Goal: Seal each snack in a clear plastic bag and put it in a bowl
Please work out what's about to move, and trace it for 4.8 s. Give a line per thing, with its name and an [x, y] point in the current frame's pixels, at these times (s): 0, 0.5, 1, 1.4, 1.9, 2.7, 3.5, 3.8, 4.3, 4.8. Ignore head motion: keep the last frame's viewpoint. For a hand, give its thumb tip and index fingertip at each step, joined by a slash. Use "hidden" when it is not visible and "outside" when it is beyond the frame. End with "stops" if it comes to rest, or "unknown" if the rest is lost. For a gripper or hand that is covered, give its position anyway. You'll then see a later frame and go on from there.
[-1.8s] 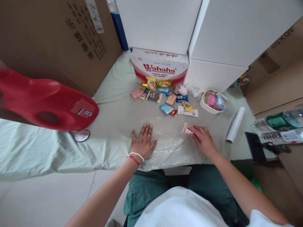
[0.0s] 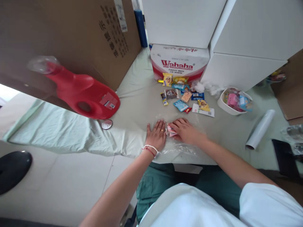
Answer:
pink snack packet: [172, 130] [182, 132] [204, 122] [176, 134] [175, 136] [179, 135] [179, 133] [178, 133] [176, 134] [175, 134]
clear plastic wrap sheet: [176, 139] [176, 139] [176, 139] [176, 139] [176, 139] [176, 141] [175, 127] [175, 126] [180, 134] [182, 134]
left hand: [165, 132]/[165, 122] [169, 133]/[164, 121] [169, 134]/[163, 121] [168, 132]/[163, 121] [165, 132]/[163, 121] [154, 152]/[166, 139] [170, 142]/[178, 134] [174, 139]/[178, 132] [161, 135]/[165, 133] [166, 131]/[166, 132]
right hand: [173, 136]/[169, 125] [185, 137]/[180, 128] [207, 129]/[203, 117] [180, 139]/[174, 128] [175, 141]/[171, 130] [198, 142]/[192, 141] [178, 120]/[176, 112] [178, 119]/[179, 118] [182, 141]/[171, 139] [178, 140]/[172, 140]

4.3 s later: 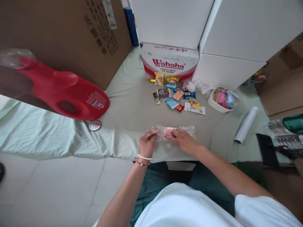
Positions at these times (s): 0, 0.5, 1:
left hand: [153, 135]/[157, 133] [158, 131]/[158, 131] [172, 141]/[175, 128]
right hand: [175, 140]/[164, 138] [171, 139]/[164, 140] [186, 128]/[186, 123]

